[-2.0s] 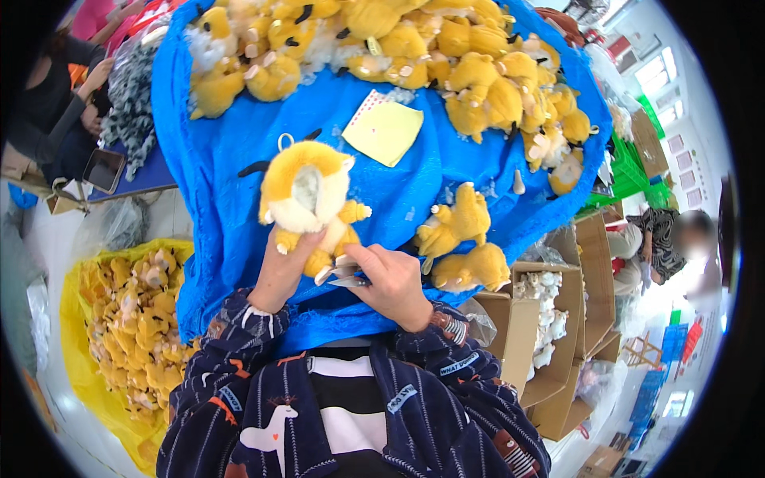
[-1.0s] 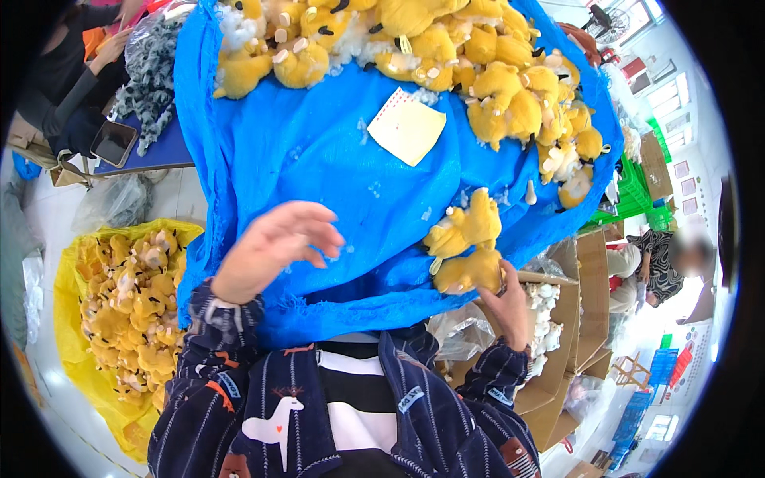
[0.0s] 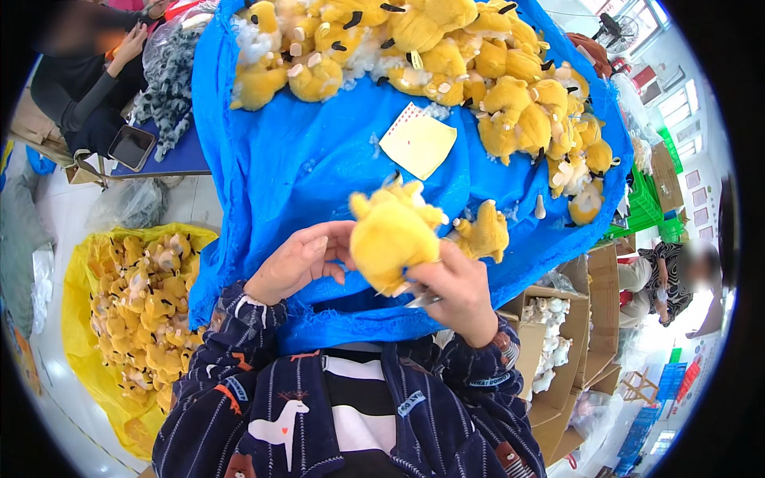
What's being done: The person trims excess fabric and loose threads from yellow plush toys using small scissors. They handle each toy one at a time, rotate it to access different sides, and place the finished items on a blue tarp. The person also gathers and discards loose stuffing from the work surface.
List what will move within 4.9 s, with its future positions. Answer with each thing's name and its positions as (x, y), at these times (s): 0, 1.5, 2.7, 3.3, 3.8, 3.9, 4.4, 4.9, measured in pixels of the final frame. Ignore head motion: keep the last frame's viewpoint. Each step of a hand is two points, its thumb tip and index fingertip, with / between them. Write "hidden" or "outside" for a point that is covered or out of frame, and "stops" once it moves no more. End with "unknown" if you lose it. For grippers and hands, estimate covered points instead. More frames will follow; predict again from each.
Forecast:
yellow plush toy: (394, 237) (358, 247) (355, 259) (363, 271) (369, 276) (371, 273) (375, 244) (383, 260)
small metal thread scissors: (423, 298) (423, 267) (408, 255) (416, 254) (423, 254) (427, 251) (450, 255) (384, 275)
left hand: (334, 242)/(361, 229) (356, 237)/(357, 213) (351, 249)/(354, 222) (341, 237)/(346, 235) (339, 229)/(351, 223) (342, 232)/(357, 224) (372, 263)/(372, 229) (377, 286)/(379, 236)
right hand: (414, 283)/(413, 274) (386, 264)/(398, 241) (386, 261)/(378, 248) (400, 261)/(395, 258) (409, 261)/(401, 258) (412, 258)/(404, 257) (414, 249)/(419, 235) (368, 292)/(365, 273)

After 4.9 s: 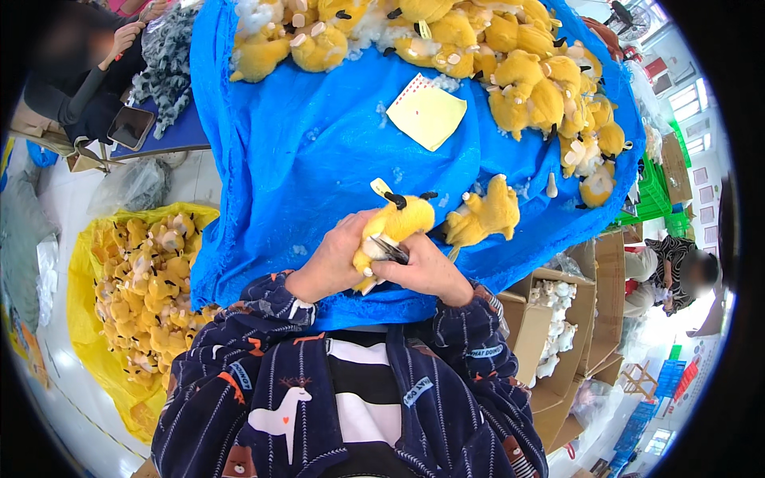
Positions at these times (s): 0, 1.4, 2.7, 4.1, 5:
yellow plush toy: (390, 235) (378, 223) (381, 231) (384, 234) (355, 190)
small metal thread scissors: (391, 251) (428, 227) (434, 223) (417, 214) (448, 249)
left hand: (383, 263)/(386, 211) (386, 239)/(376, 198) (389, 249)/(373, 193) (393, 253)/(376, 199) (362, 195)/(359, 164)
right hand: (374, 269)/(372, 249) (413, 225)/(419, 206) (411, 218)/(417, 213) (420, 224)/(426, 207) (414, 242)/(421, 220)

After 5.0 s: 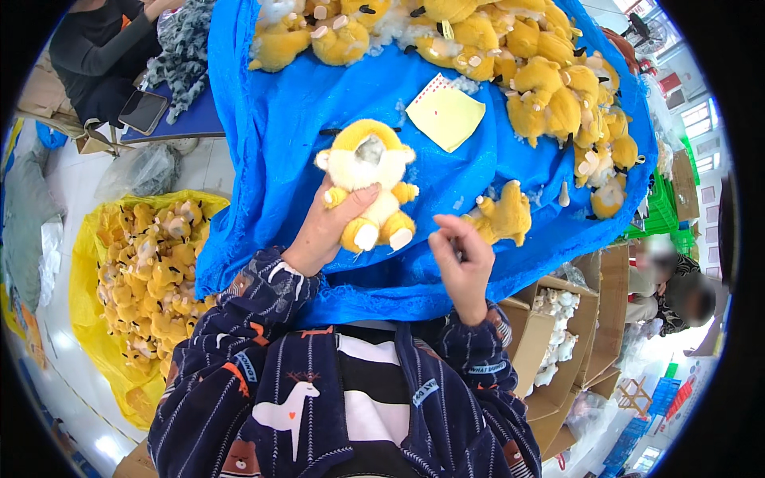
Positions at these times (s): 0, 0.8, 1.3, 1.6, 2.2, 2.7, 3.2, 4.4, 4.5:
yellow plush toy: (369, 185) (375, 192) (377, 193) (382, 191) (383, 190) (374, 185) (382, 193) (188, 222) (124, 221)
small metal thread scissors: (459, 250) (434, 262) (415, 235) (392, 249) (396, 257) (399, 278) (402, 255) hidden hidden
left hand: (376, 190)/(374, 159) (366, 178)/(387, 170) (368, 178)/(390, 169) (376, 177)/(395, 169) (382, 180)/(398, 172) (387, 190)/(377, 162) (393, 211)/(375, 173) (197, 256)/(222, 166) (127, 255)/(151, 157)
right hand: (426, 241)/(434, 219) (403, 257)/(419, 232) (408, 241)/(423, 218) (390, 256)/(403, 231) (380, 264)/(394, 239) (399, 267)/(391, 246) (387, 261)/(402, 246) (485, 234)/(506, 222) (504, 229)/(523, 224)

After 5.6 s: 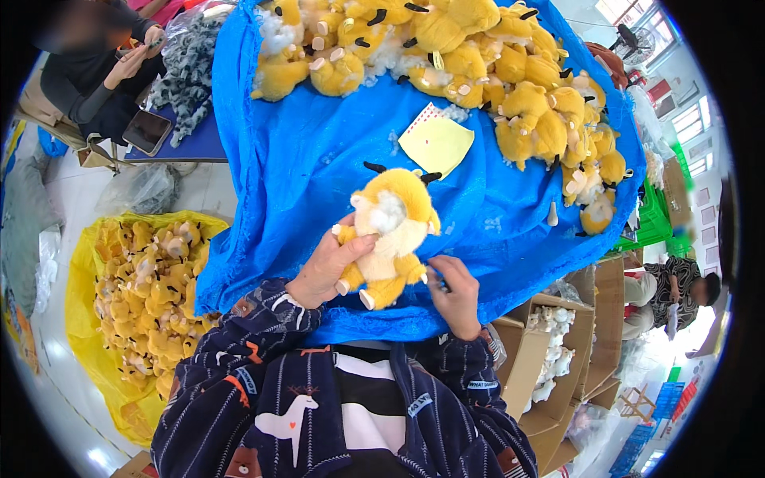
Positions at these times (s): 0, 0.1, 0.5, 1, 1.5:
yellow plush toy: (388, 235) (391, 238) (386, 249) (376, 259) (380, 263)
small metal thread scissors: (439, 280) (465, 275) (421, 269) (411, 274) (415, 269)
left hand: (373, 239)/(383, 217) (380, 242)/(379, 214) (384, 258)/(377, 223) (374, 254)/(378, 224) (376, 266)/(385, 225)
right hand: (428, 277)/(432, 260) (442, 270)/(451, 252) (398, 260)/(411, 235) (389, 265)/(400, 246) (393, 268)/(397, 248)

